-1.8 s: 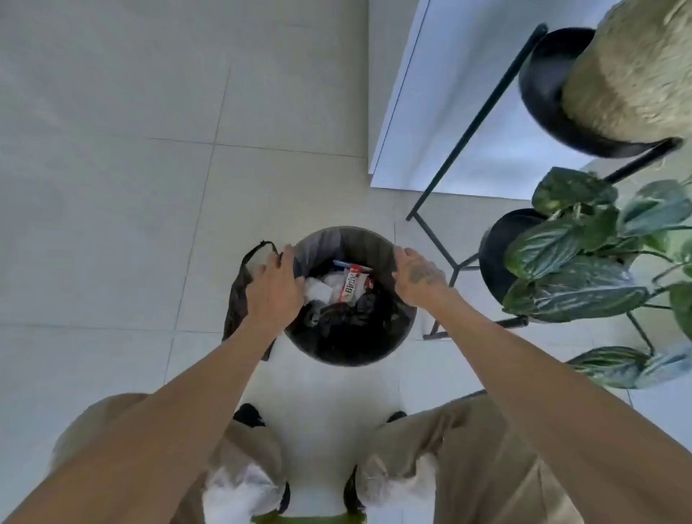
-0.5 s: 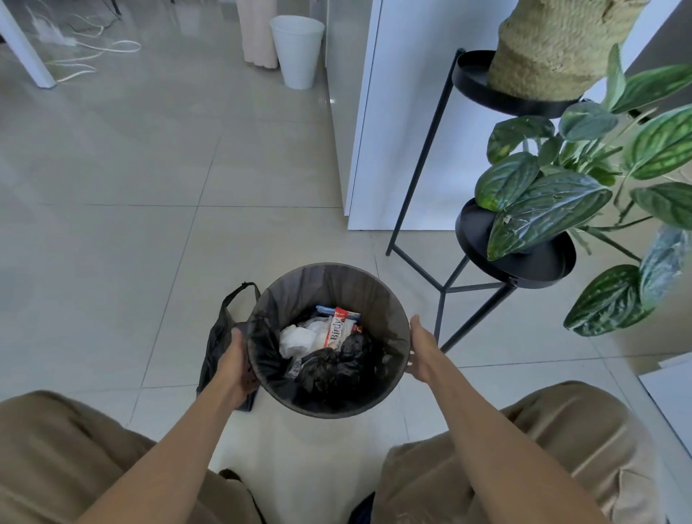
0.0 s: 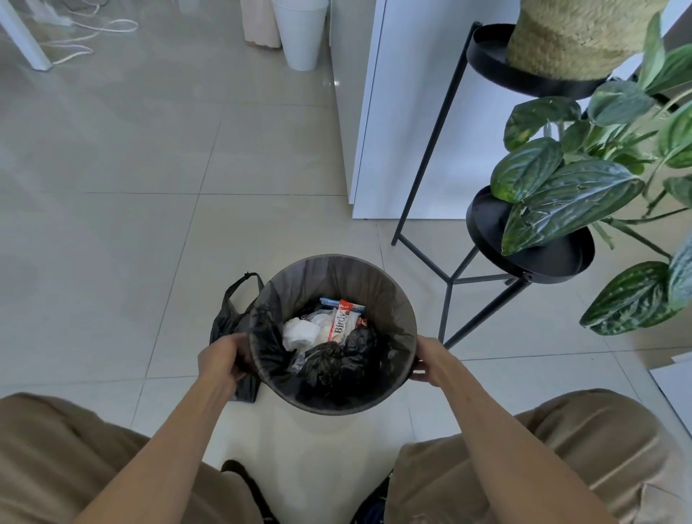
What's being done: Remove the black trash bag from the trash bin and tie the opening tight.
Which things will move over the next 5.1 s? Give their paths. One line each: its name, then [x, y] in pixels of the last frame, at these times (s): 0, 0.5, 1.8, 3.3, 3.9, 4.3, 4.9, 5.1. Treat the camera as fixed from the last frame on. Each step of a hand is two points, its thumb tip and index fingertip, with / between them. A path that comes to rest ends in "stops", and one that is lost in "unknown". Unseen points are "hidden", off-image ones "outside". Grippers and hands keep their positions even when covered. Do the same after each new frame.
filled black trash bag: [333, 337] [324, 344] [295, 357] [294, 371] [303, 371] [313, 374] [298, 368] [289, 348]
left hand: [251, 345]/[247, 342] [247, 341]/[249, 336] [236, 242]/[242, 226] [310, 247]/[295, 160] [306, 276]/[318, 261] [312, 318]/[328, 299] [257, 296]/[258, 314] [185, 247]/[170, 270]
right hand: [404, 342]/[400, 352] [402, 289]/[399, 298] [372, 268]/[361, 251] [330, 237]/[319, 231] [366, 218]/[374, 235] [335, 318]/[334, 334] [348, 296]/[355, 309] [379, 258]/[384, 280]

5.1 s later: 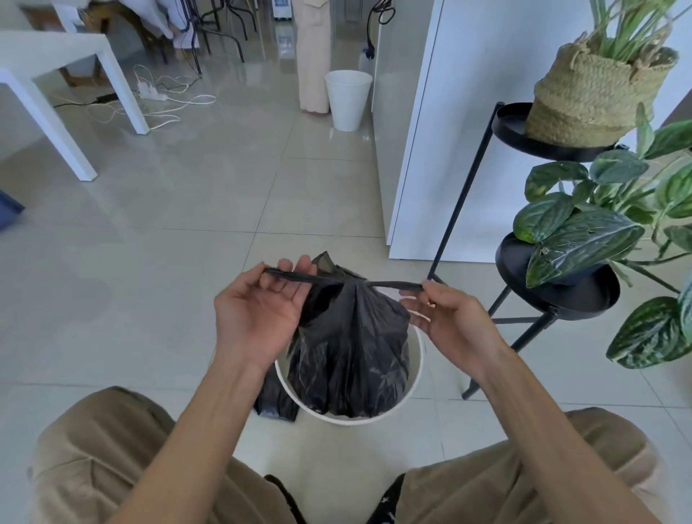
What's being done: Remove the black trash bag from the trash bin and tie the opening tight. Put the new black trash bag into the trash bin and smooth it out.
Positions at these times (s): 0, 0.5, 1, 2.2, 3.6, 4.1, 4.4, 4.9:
white plastic trash bin: [348, 362] [348, 362] [348, 362] [348, 362] [348, 362] [342, 355] [340, 349] [336, 343]
filled black trash bag: [348, 346] [341, 359] [344, 356] [476, 446] [459, 430] stops
new empty black trash bag: [274, 398] [274, 398] [274, 398] [274, 398] [274, 398] [274, 398] [268, 369] [269, 378]
left hand: [273, 267]/[267, 281] [280, 289]/[275, 308] [286, 300]/[275, 320] [458, 428]/[453, 421] [410, 341]/[414, 328] [262, 333]/[263, 352] [274, 375]/[259, 378] [264, 385]/[260, 385]
right hand: [418, 284]/[422, 301] [421, 274]/[426, 289] [433, 298]/[433, 309] [511, 428]/[508, 421] [466, 381]/[463, 368] [403, 335]/[409, 308] [412, 339]/[407, 305] [416, 346]/[406, 305]

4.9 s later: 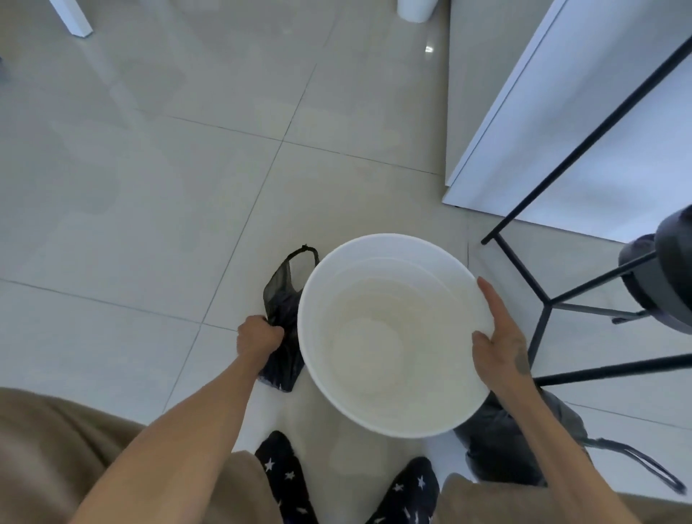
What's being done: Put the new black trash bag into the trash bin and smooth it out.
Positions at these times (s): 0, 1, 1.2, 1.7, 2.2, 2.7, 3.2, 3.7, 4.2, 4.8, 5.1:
new empty black trash bag: [283, 335] [425, 314] [463, 317] [484, 306] [442, 331] [416, 345] [418, 334] [417, 363] [417, 364] [401, 363] [391, 396]
left hand: [275, 336]/[271, 337] [390, 332]/[388, 267] [404, 308]/[400, 189] [364, 378]/[389, 345] [429, 292]/[444, 282] [309, 294]/[314, 299] [321, 313]/[325, 314] [368, 365]/[373, 356] [356, 264]/[374, 162] [295, 312]/[315, 244] [423, 266]/[433, 217]
right hand: [485, 338]/[483, 280] [461, 268]/[433, 266] [472, 278]/[458, 266] [501, 250]/[490, 242] [462, 280]/[423, 274] [565, 255]/[539, 267] [534, 261]/[589, 247] [457, 231]/[482, 223] [544, 244]/[538, 231] [546, 259]/[541, 242] [510, 244]/[500, 226]

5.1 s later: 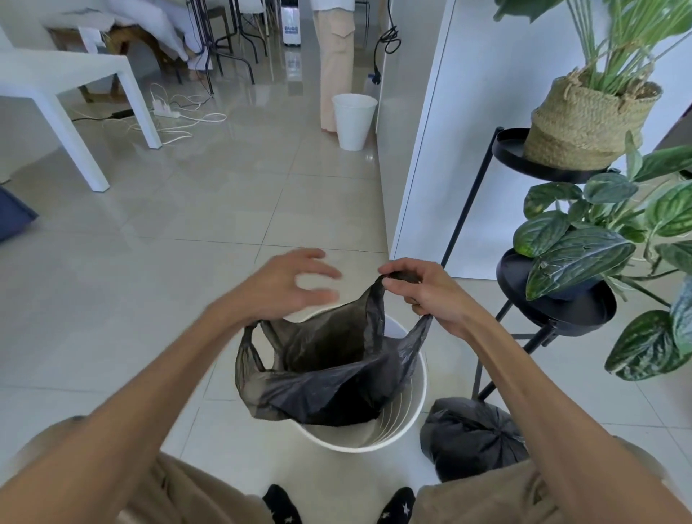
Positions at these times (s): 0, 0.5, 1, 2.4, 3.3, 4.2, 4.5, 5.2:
new empty black trash bag: [330, 367] [351, 376] [363, 360] [348, 353] [358, 358] [358, 367] [356, 366] [359, 361]
left hand: [337, 297]/[342, 273] [320, 355]/[328, 345] [290, 359]/[293, 324] [325, 330]/[337, 320] [295, 357]/[311, 307] [293, 357]/[313, 305] [293, 356]/[310, 309] [335, 320]/[329, 307]
right hand: [384, 281]/[380, 273] [399, 253]/[414, 221] [452, 365]/[442, 330] [340, 356]/[363, 317] [405, 340]/[402, 322] [368, 399]/[361, 367] [407, 379]/[399, 312] [399, 340]/[397, 301]

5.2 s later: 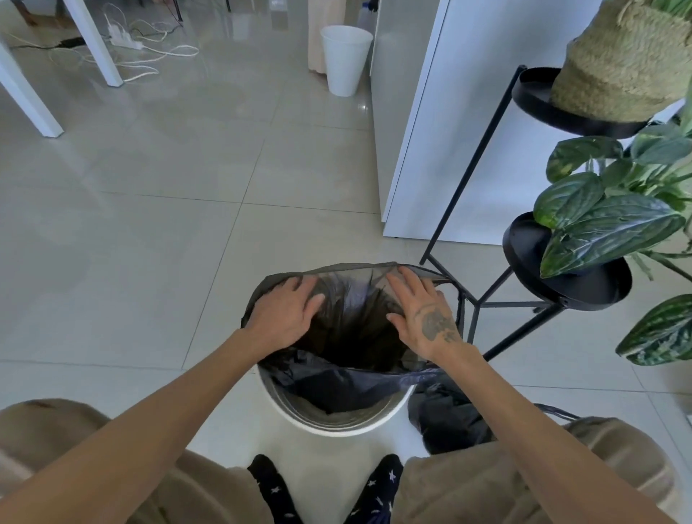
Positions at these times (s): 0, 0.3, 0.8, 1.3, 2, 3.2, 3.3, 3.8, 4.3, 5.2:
new empty black trash bag: [346, 337] [337, 333] [331, 335] [332, 353] [331, 358] [336, 330] stops
left hand: [319, 294]/[313, 277] [306, 278]/[308, 275] [257, 298]/[261, 304] [282, 383]/[285, 373] [272, 442]/[267, 428] [239, 350]/[248, 342] [245, 318]/[251, 316] [248, 305]/[286, 307] [244, 313]/[279, 324] [218, 306]/[251, 301]
right hand: [390, 314]/[389, 271] [371, 303]/[382, 276] [399, 316]/[401, 314] [388, 395]/[379, 370] [390, 418]/[406, 422] [426, 363]/[414, 348] [421, 332]/[424, 314] [421, 298]/[393, 304] [420, 305]/[400, 312] [389, 328]/[418, 317]

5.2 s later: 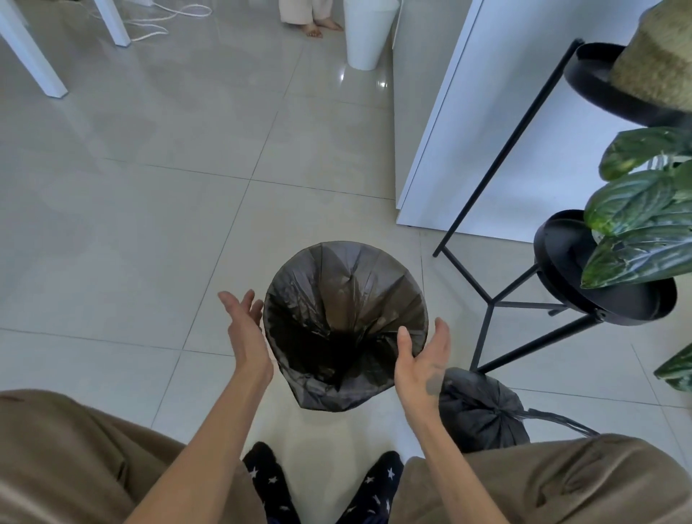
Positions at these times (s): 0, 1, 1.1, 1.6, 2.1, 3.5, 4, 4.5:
white plastic trash bin: [346, 324] [346, 324] [346, 324] [346, 324] [346, 324] [359, 307] [408, 225] [410, 226]
new empty black trash bag: [346, 324] [351, 315] [351, 316] [350, 320] [349, 319] [359, 305] [408, 223] [411, 223]
left hand: [222, 293]/[258, 288] [228, 270]/[248, 272] [259, 249]/[279, 255] [327, 290]/[328, 295] [328, 346]/[326, 321] [309, 315]/[295, 283] [363, 226]/[360, 203] [383, 201]/[354, 197]
right hand: [403, 328]/[434, 318] [333, 339]/[338, 330] [348, 323]/[342, 318] [357, 306]/[352, 290] [363, 366]/[364, 333] [417, 340]/[450, 303] [461, 261]/[478, 233] [450, 244]/[489, 239]

